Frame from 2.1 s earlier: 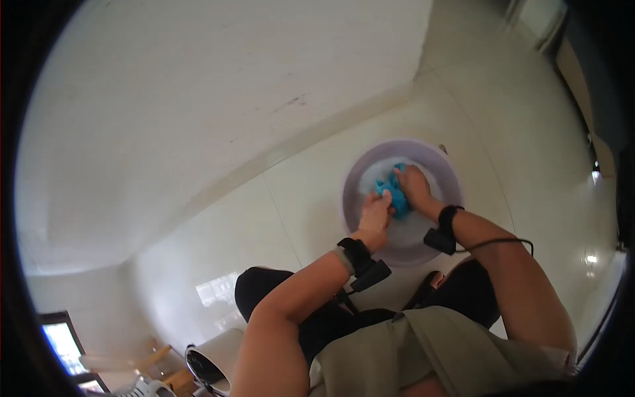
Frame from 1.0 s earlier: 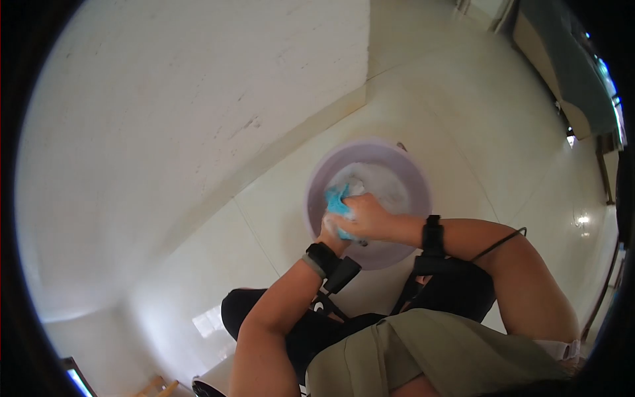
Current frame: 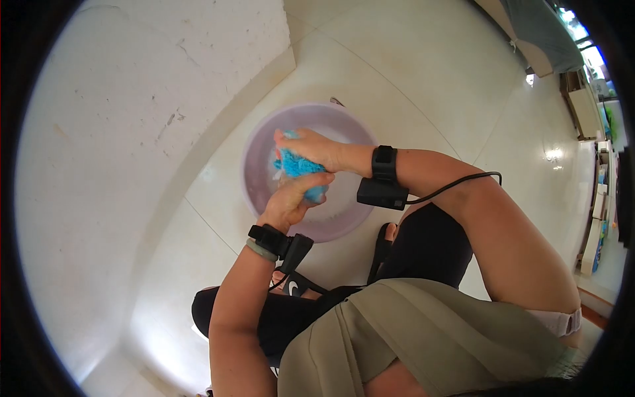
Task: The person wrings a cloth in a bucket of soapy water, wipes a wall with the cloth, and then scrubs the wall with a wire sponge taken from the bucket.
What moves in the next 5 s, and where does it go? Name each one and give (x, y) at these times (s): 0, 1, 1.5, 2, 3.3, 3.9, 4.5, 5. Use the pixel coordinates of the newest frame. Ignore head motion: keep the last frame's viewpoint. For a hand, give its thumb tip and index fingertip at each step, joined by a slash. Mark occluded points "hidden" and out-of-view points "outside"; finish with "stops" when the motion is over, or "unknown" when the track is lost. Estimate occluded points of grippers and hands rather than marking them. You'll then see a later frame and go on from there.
blue cloth: (301, 167) (240, 146) (239, 153) (155, 31) (230, 50) (217, 26) outside (212, 113)
lilac plastic bucket: (312, 173) (312, 173) (311, 168) (335, 133) stops
left hand: (330, 177)/(322, 167) (261, 162)/(253, 146) (257, 164)/(252, 151) (180, 31)/(103, 27) (215, 55)/(228, 43) (186, 37)/(211, 13) (173, 3)/outside (217, 113)/(209, 108)
right hand: (272, 137)/(279, 157) (300, 106)/(317, 88) (337, 120)/(341, 107) (366, 96)/(374, 85) stops

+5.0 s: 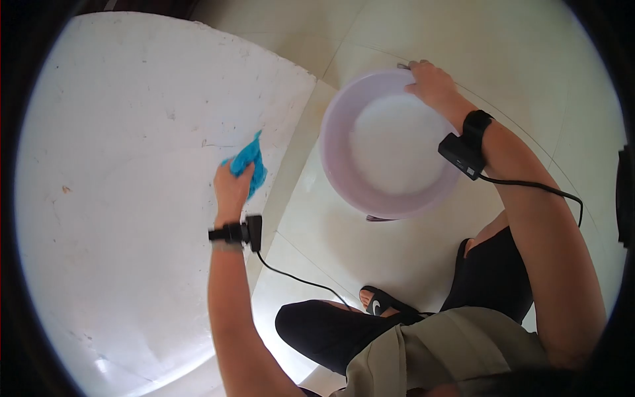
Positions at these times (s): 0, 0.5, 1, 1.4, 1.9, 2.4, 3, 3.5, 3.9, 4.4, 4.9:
blue cloth: (248, 166) (244, 206) (232, 229) (232, 231) (220, 138) (212, 142) (211, 143) (205, 142) (208, 141) (214, 130) (241, 109)
lilac plastic bucket: (393, 144) (399, 114) (426, 119) stops
left hand: (251, 165)/(244, 161) (227, 216)/(235, 196) (212, 233)/(225, 205) (215, 232)/(234, 203) (275, 262)/(278, 251) (291, 263)/(291, 253) (303, 262)/(299, 252) (313, 266)/(306, 255) (314, 271)/(303, 259) (318, 266)/(308, 253) (320, 271)/(308, 258)
right hand: (409, 87)/(414, 73) (433, 67)/(444, 52) (220, 233)/(230, 187) (192, 225)/(201, 218) (209, 154)/(200, 134) (217, 157)/(190, 152) (211, 156)/(187, 151) (201, 166)/(181, 154) (198, 159)/(180, 150) (210, 153)/(194, 141) (237, 125)/(220, 110)

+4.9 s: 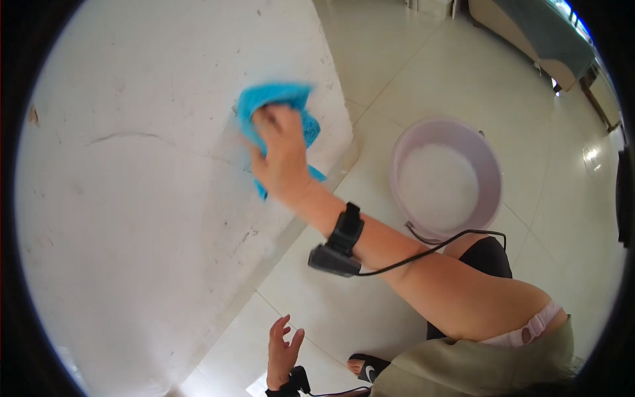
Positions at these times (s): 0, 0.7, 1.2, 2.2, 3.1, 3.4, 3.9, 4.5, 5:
blue cloth: (278, 119) (265, 144) (321, 124) (315, 113) (306, 175) (304, 173) (317, 176) (312, 194) (324, 179)
left hand: (305, 334)/(289, 319) (301, 334)/(288, 320) (302, 331)/(290, 316) (300, 329)/(288, 315) (294, 341)/(281, 328) (294, 350)/(282, 337) (286, 351)/(272, 336) (254, 333)/(241, 325) (245, 359)/(232, 351)
right hand: (262, 139)/(255, 110) (229, 168)/(235, 145) (304, 102)/(319, 90) (293, 101)/(310, 88) (292, 161)/(299, 153) (303, 153)/(313, 147) (329, 150)/(333, 150) (305, 178)/(310, 175) (321, 166)/(325, 165)

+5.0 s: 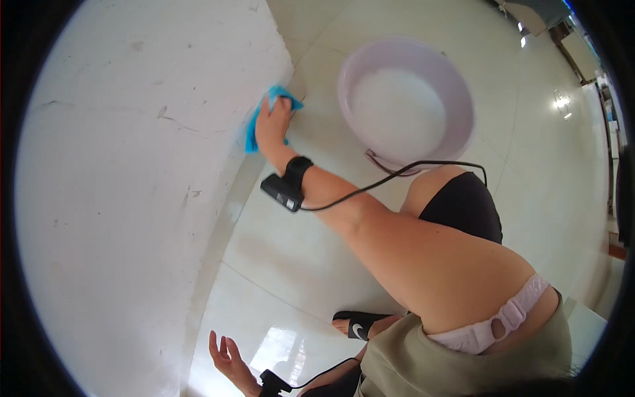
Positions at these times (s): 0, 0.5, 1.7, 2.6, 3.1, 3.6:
blue cloth: (271, 115) (265, 145) hidden hidden hidden hidden
left hand: (226, 340)/(212, 334) (234, 322)/(219, 313) (182, 304)/(155, 309) unknown
right hand: (265, 101)/(270, 100) (254, 128)/(261, 122) unknown

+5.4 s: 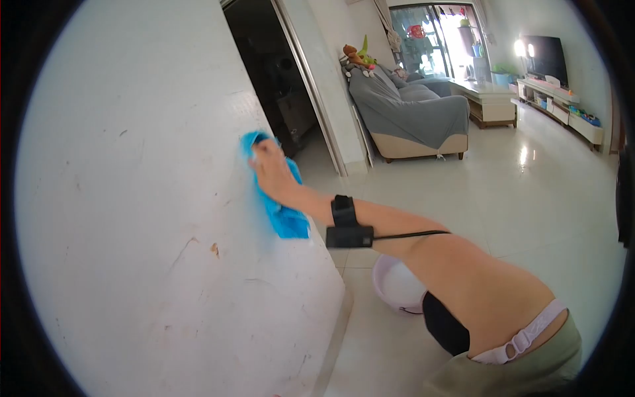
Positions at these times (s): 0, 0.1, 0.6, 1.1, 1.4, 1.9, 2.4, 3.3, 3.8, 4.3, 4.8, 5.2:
blue cloth: (277, 189) (280, 180) (277, 173) (191, 130) (190, 149) (187, 141) (185, 144) (122, 156) (143, 206) (140, 224) (122, 187) (118, 194)
left hand: (277, 396)/outside outside outside outside outside outside outside outside stops
right hand: (252, 162)/(252, 148) (259, 152)/(266, 140) (254, 133)/(261, 126) (167, 152)/(154, 136) (171, 179)/(149, 173) (167, 156)/(151, 142) (162, 153)/(139, 139) (86, 186)/(71, 164) (109, 215)/(85, 200) (110, 223)/(90, 217) (92, 179)/(76, 166) (91, 189)/(72, 177)

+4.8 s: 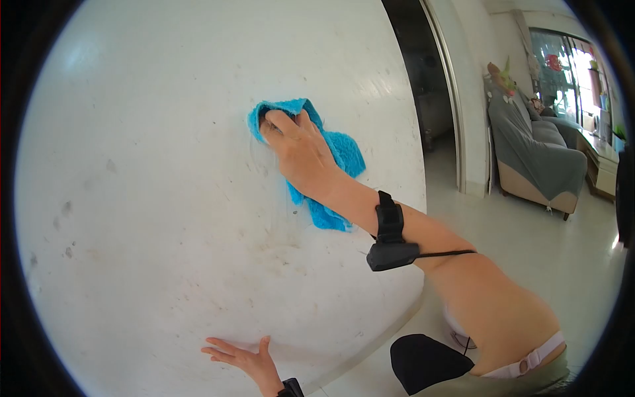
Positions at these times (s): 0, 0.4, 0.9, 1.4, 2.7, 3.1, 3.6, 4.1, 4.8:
blue cloth: (310, 157) (303, 160) (316, 189) (307, 209) (323, 295) (324, 281) (312, 267) (316, 288) (320, 269)
left hand: (264, 340)/(207, 339) (261, 340)/(206, 337) (259, 338)/(208, 336) (255, 354)/(213, 344) (302, 392)/(281, 388) (291, 395)/(271, 390) outside/(269, 396) stops
right hand: (280, 141)/(267, 127) (276, 147)/(260, 133) (285, 179)/(277, 169) (282, 206)/(273, 206) (304, 312)/(292, 308) (313, 285)/(298, 282) (298, 278)/(279, 273) (306, 285)/(285, 283) (315, 272)/(294, 272)

